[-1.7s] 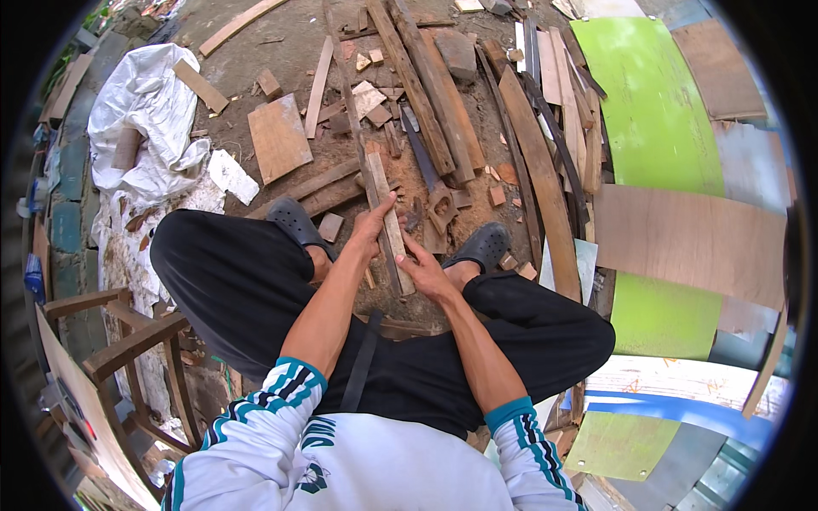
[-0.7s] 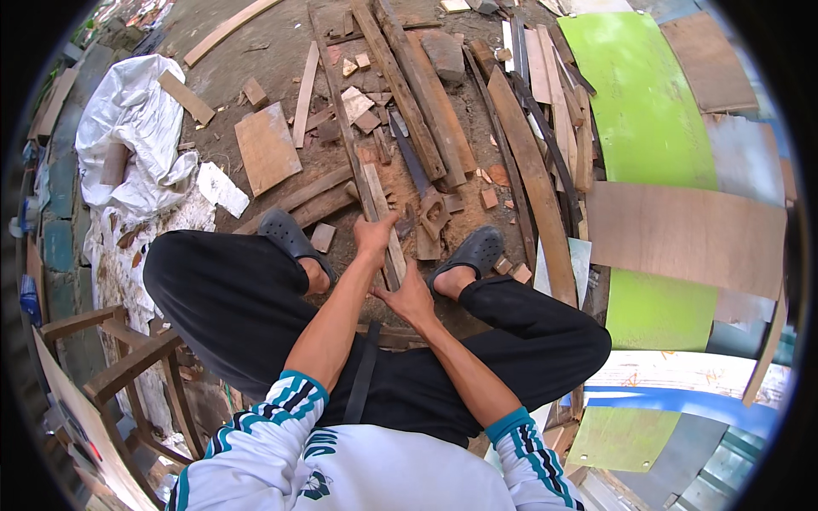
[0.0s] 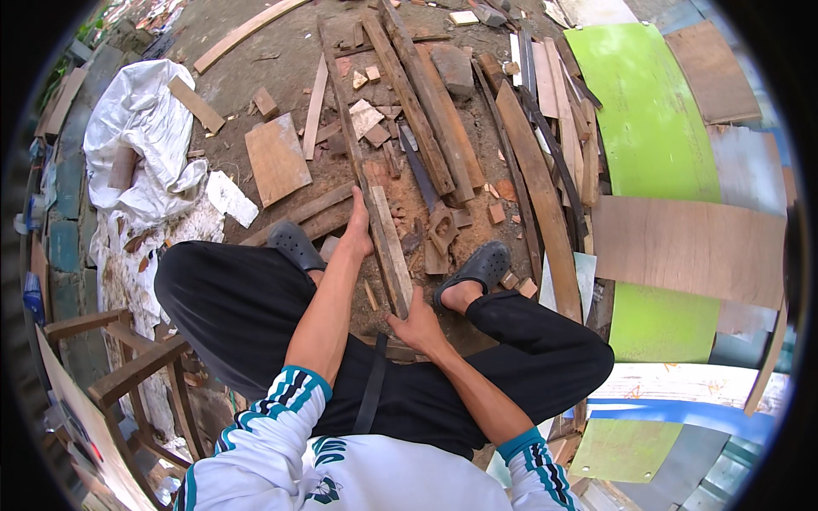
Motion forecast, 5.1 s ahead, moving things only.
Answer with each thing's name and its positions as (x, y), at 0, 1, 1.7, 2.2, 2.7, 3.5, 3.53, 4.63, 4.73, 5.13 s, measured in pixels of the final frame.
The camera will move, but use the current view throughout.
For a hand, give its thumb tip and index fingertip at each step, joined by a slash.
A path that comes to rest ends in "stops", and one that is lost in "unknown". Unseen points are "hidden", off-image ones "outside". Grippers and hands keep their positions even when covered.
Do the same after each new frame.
short pale wood piece: (392, 248) hidden hidden hidden (317, 185) (312, 214) (313, 214) (312, 206) (312, 203) (319, 203)
long dark wooden strip: (355, 156) (359, 100) (407, 154) (427, 167) (431, 178) (426, 175) (427, 175) (427, 172) stops
hand saw with wooden handle: (427, 190) (427, 190) (425, 197) (432, 201) (448, 209) (491, 271) (494, 267) (408, 239) (414, 237) (416, 235)
left hand: (353, 185)/(388, 202) (349, 122)/(344, 150) (348, 184)/(332, 210) (358, 185)/(342, 197) (377, 186)/(352, 177) (372, 203)/(347, 187) (372, 203)/(348, 188) (368, 198)/(348, 183) (369, 196)/(351, 181) (377, 194)/(360, 179)
right hand: (388, 314)/(410, 294) (366, 284)/(390, 255) (446, 253)/(468, 260) (444, 239)/(447, 246) (465, 257)/(464, 253) (495, 339)/(504, 331) (495, 338)/(504, 331) (416, 296)/(427, 309) (420, 295)/(431, 309) (422, 294)/(431, 305)

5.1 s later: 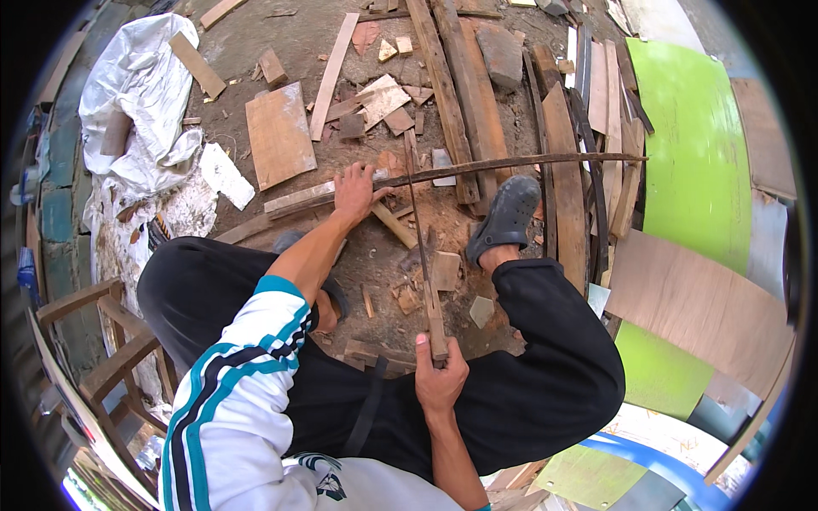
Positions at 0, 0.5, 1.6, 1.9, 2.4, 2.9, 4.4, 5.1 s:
long dark wooden strip: (458, 170) (457, 169) (434, 174) (436, 175) (443, 173) (450, 174) (441, 167) (445, 168)
hand saw with wooden handle: (426, 271) (422, 265) (352, 139) (352, 140) (357, 141) (368, 137) (376, 125) (370, 132)
left hand: (389, 189)/(372, 169) (377, 181)/(361, 165) (295, 189)/(287, 183) (273, 203)/(272, 213) (278, 206)/(276, 214) (284, 206)/(277, 216) (281, 226)/(271, 205) (284, 227)/(272, 210)
right hand: (422, 337)/(429, 348) (424, 333)/(431, 332) (389, 187)/(381, 175) (391, 184)/(382, 178) (391, 183)/(386, 178) (399, 182)/(397, 177) stops

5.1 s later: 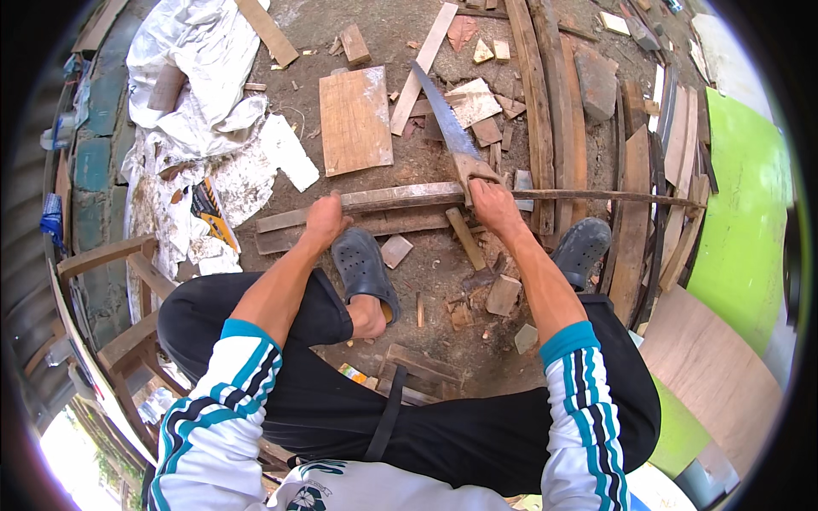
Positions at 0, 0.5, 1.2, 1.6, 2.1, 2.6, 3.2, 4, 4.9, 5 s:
short pale wood piece: (401, 194) (402, 194) (400, 194) (406, 191) (412, 179) (415, 189) (410, 188) stops
long dark wooden strip: (527, 194) (527, 195) (527, 195) (543, 193) stops
hand saw with wooden handle: (458, 139) (456, 140) (459, 141) (534, 195) (524, 246) (502, 289) (489, 299) (482, 262) stops
left hand: (346, 219)/(335, 199) (346, 218)/(337, 198) (419, 206)/(423, 177) (413, 197)/(419, 179) (415, 182)/(413, 170) (428, 194)/(438, 179) (469, 189)/(447, 173) (461, 190)/(438, 176) stops
right hand: (478, 194)/(477, 191) (475, 193)/(475, 190) (477, 192)/(475, 188) (516, 214)/(527, 221) (519, 279)/(511, 287) (502, 329)/(514, 323) (487, 347)/(500, 327) (484, 305)/(490, 294) (477, 307)/(483, 295) (478, 308)/(485, 296)

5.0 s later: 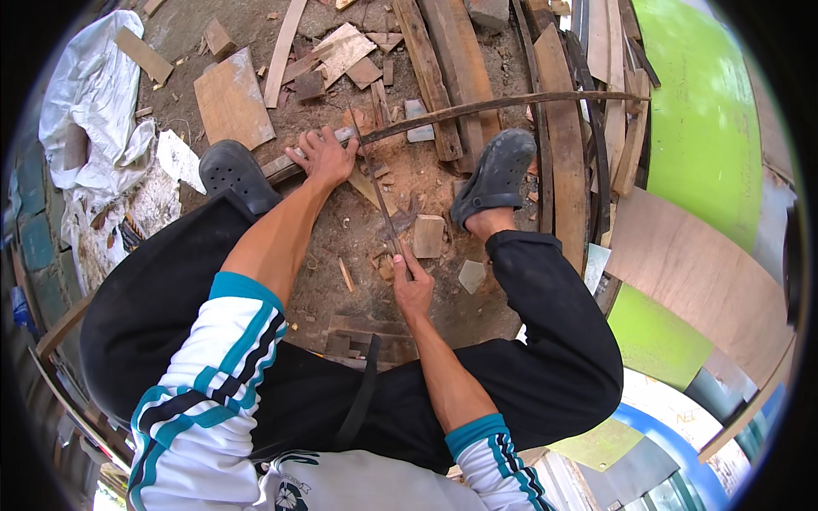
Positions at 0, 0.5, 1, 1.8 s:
hand saw with wooden handle: (385, 211) (385, 208) (387, 216) (496, 265)
left hand: (353, 141)/(326, 135) (352, 141)/(326, 134) (353, 138)/(327, 133) (323, 138)/(315, 127)
right hand: (397, 257)/(405, 242) (399, 253)/(405, 238) (401, 260)/(407, 246) (509, 318)/(508, 293)

